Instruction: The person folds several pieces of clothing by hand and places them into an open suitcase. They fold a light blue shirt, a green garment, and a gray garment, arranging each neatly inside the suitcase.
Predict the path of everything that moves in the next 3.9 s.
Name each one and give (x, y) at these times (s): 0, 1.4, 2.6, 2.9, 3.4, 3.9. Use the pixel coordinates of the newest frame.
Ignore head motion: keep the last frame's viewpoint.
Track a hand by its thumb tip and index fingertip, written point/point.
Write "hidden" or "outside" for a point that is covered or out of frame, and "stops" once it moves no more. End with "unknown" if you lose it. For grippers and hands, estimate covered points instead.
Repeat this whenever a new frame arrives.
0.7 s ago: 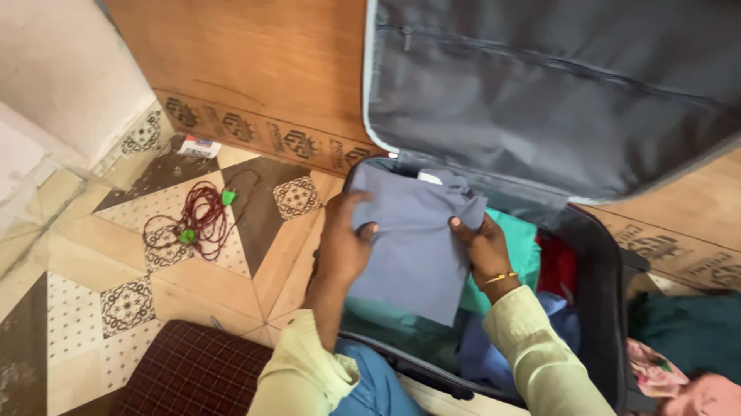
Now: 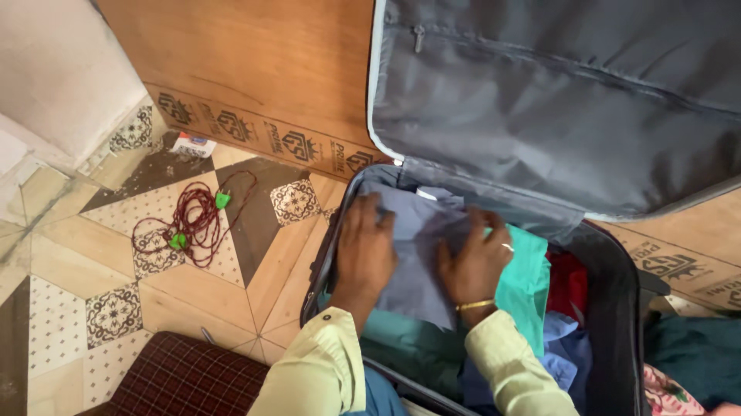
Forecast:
folded gray-blue shirt: (415, 252) (409, 255) (415, 231) (415, 245) (409, 249) (409, 255)
folded turquoise green garment: (521, 281) (521, 281) (502, 281) (517, 292) (562, 288) (533, 266)
left hand: (388, 244)/(389, 217) (453, 302)/(444, 234) (425, 241)/(420, 231) (438, 267)/(462, 250) (468, 292)/(461, 275) (476, 292)/(467, 272)
right hand: (441, 244)/(464, 214) (480, 307)/(500, 258) (519, 280)/(543, 265) (508, 298)/(532, 262) (536, 306)/(537, 299) (532, 266)/(491, 260)

